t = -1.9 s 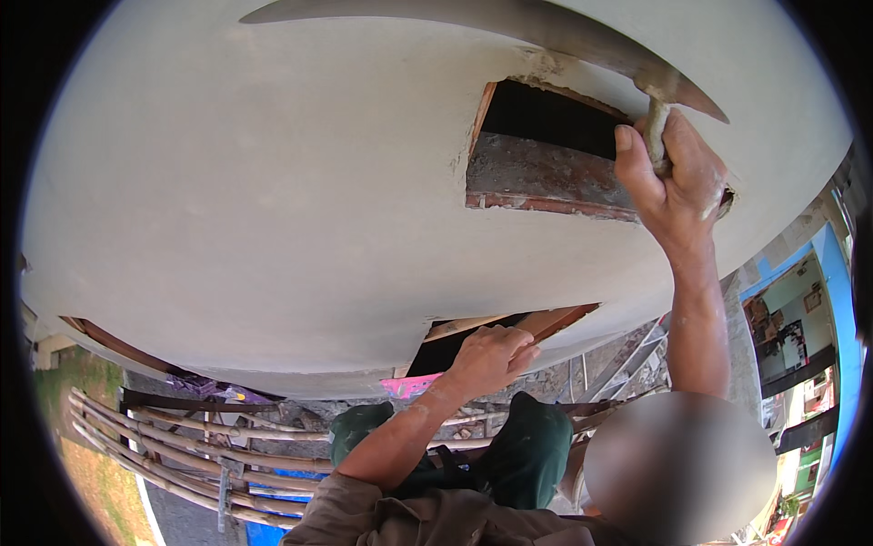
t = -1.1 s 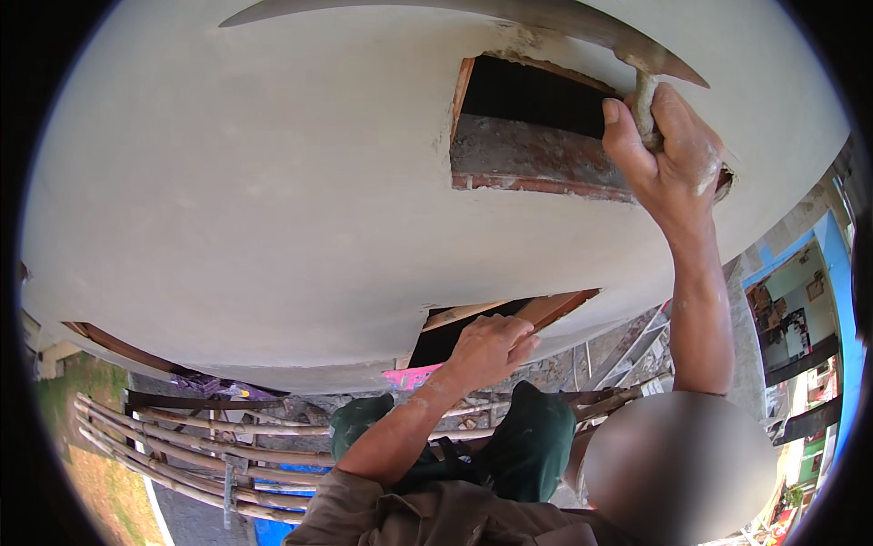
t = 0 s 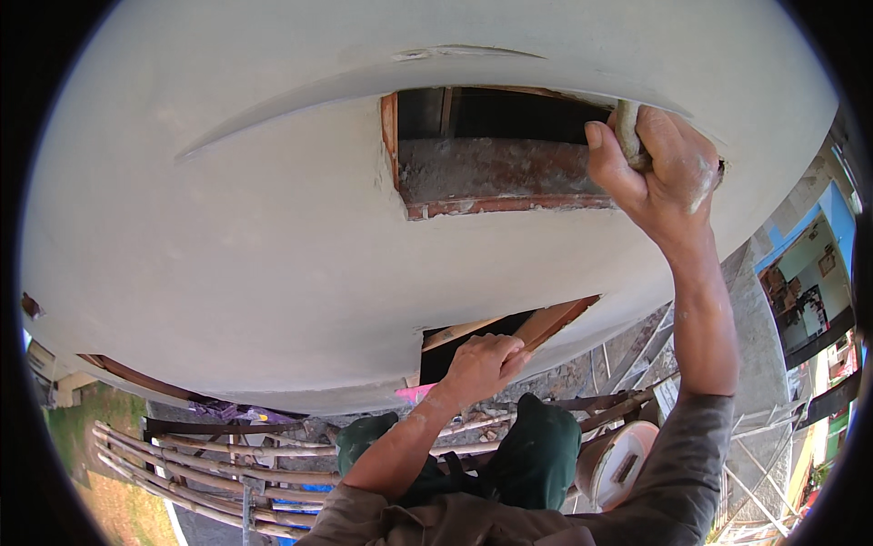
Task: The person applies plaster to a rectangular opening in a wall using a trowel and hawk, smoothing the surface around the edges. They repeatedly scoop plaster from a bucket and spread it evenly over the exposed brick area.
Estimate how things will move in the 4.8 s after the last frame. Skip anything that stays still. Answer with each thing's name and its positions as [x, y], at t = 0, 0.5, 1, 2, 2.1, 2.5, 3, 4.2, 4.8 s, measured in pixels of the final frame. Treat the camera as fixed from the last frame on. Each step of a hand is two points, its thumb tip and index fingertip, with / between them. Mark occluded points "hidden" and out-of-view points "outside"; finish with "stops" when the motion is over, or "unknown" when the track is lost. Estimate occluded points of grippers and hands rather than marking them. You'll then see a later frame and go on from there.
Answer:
steel trowel with wooden handle: [505, 76] [523, 55] [575, 68] [566, 84] [577, 85] [604, 97] [586, 159] [638, 178] [718, 280]
right hand: [590, 129]/[636, 151] [589, 125]/[633, 138] [637, 138]/[672, 157] [633, 137]/[667, 151] [641, 137]/[673, 152] [669, 155]/[697, 170] [647, 176]/[681, 170] [680, 193]/[712, 193] [696, 319]/[701, 330]

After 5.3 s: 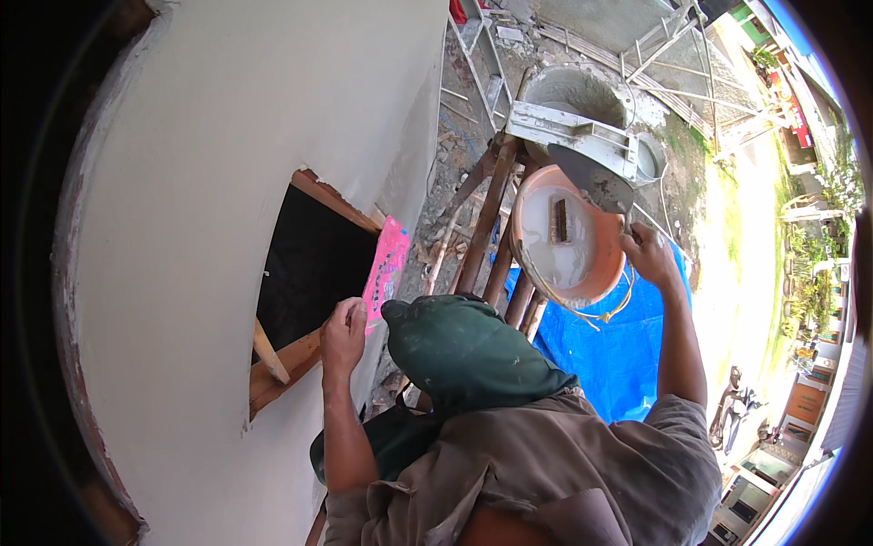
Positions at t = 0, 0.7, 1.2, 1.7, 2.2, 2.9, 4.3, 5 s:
steel trowel with wooden handle: [597, 184] [609, 110] [622, 64] [534, 33] [581, 172] [646, 23] hidden hidden
white plastic plastering float (hawk): [573, 136] [575, 129] [597, 70] [412, 57] [314, 131] hidden hidden hidden
left hand: [361, 306]/[357, 300] [376, 297]/[373, 293] [444, 248]/[444, 234] [452, 204]/[390, 139] [391, 260]/[317, 252] unknown
right hand: [624, 240]/[631, 244] [629, 149]/[638, 144] [637, 127]/[644, 115] [433, 132]/[411, 118] [552, 240]/[466, 229] [554, 20]/[525, 26] unknown

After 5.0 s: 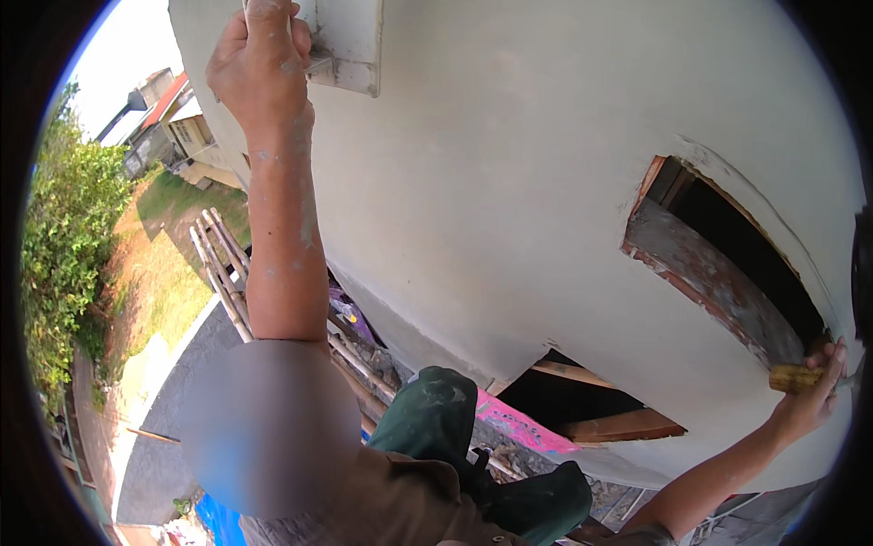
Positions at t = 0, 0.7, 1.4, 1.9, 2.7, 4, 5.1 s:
white plastic plastering float (hawk): [334, 27] outside [824, 215] [820, 216] [823, 234] [829, 226] [813, 208]
left hand: outside/[286, 9] outside [794, 206]/[786, 134] [783, 191]/[779, 132] [808, 227]/[788, 156] [821, 227]/[815, 156] [796, 194]/[787, 128]
right hand: [841, 355]/[839, 340] [843, 377]/[843, 360] unknown

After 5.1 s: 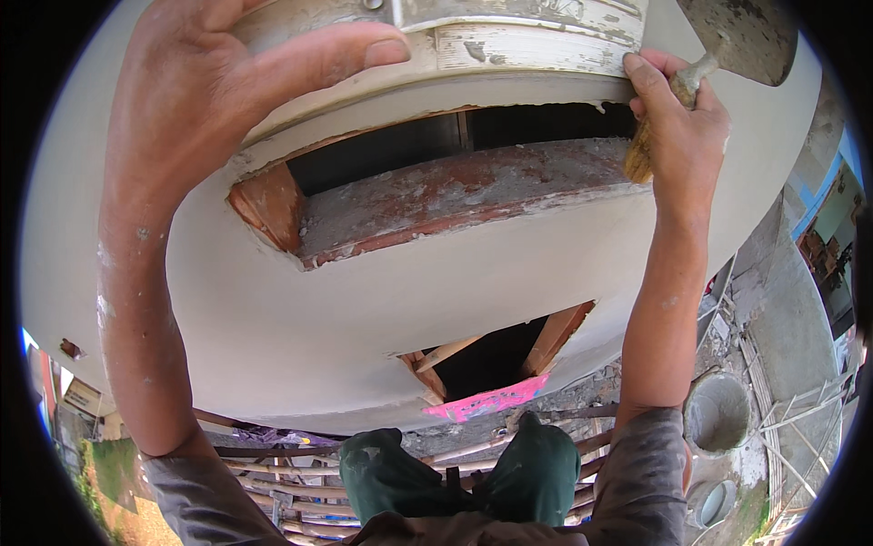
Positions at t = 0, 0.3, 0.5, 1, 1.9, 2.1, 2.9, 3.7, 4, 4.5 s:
steel trowel with wooden handle: [730, 38] [780, 159] [685, 229] [476, 215] [581, 164] [674, 146] [528, 192] [728, 174] [653, 192] [616, 157]
white plastic plastering float (hawk): [436, 30] [405, 10] [425, 10] [503, 21] [435, 30] [431, 25] [411, 5] [451, 25] stops
left hand: [351, 61]/[306, 21] [394, 54]/[309, 32] [472, 54]/[382, 12] [568, 7]/outside [539, 39]/outside unknown
right hand: [635, 59]/[641, 66] [731, 219]/[722, 209] [692, 330]/[714, 291] [532, 310]/[570, 276] [645, 266]/[670, 213] [734, 256]/[744, 221] [633, 282]/[663, 260] [777, 258]/[791, 265] [728, 282]/[750, 285] [703, 243]/[732, 247]

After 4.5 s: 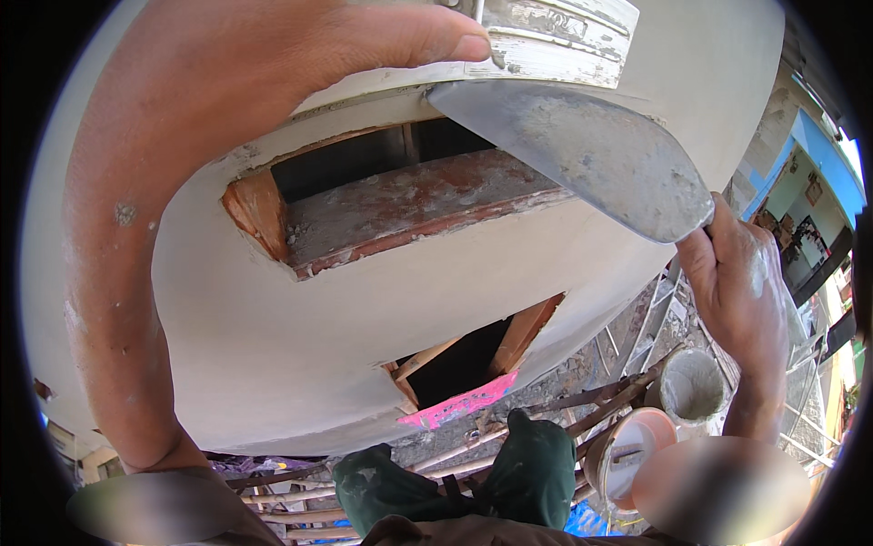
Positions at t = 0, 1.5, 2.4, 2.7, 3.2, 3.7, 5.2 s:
steel trowel with wooden handle: [600, 157] [462, 164] [534, 158] [495, 149] [391, 224] [345, 208] [626, 173]
white plastic plastering float (hawk): [477, 30] [451, 25] [451, 30] [457, 26] [511, 18] [536, 17] [438, 36]
left hand: [423, 66]/[363, 17] [378, 62]/[343, 19] [376, 50]/[330, 20] [393, 54]/[347, 18] [499, 42]/outside [558, 33]/outside [356, 51]/outside
right hand: [681, 226]/[703, 228] [548, 133]/[582, 137] [611, 150]/[622, 144] [588, 140]/[599, 128] [497, 190]/[518, 157] [408, 163]/[431, 127] [672, 185]/[677, 173]

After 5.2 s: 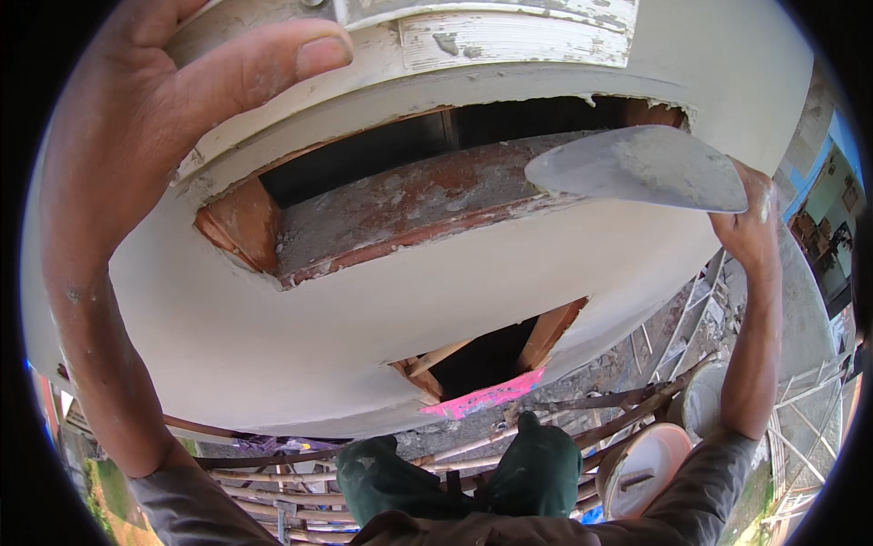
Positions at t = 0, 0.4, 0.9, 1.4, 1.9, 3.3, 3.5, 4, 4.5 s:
steel trowel with wooden handle: [652, 169] [650, 321] [609, 349] [597, 353] [596, 349] [592, 358] [593, 359] [595, 355] [708, 291]
white plastic plastering float (hawk): [389, 27] outside [663, 4] [651, 12] [639, 11] [639, 22] [633, 16] [652, 30] [641, 20]
left hand: [285, 68]/[242, 16] outside outside [656, 21]/outside [642, 34]/outside [639, 39]/outside [632, 32]/outside [656, 46]/outside [634, 36]/outside
right hand: [704, 187]/[710, 172] [648, 333]/[656, 330] [611, 362]/[604, 373] [600, 367]/[591, 370] [601, 371]/[598, 390] [592, 376]/[589, 394] [592, 377]/[590, 395] [594, 375]/[589, 390] [688, 311]/[676, 330]

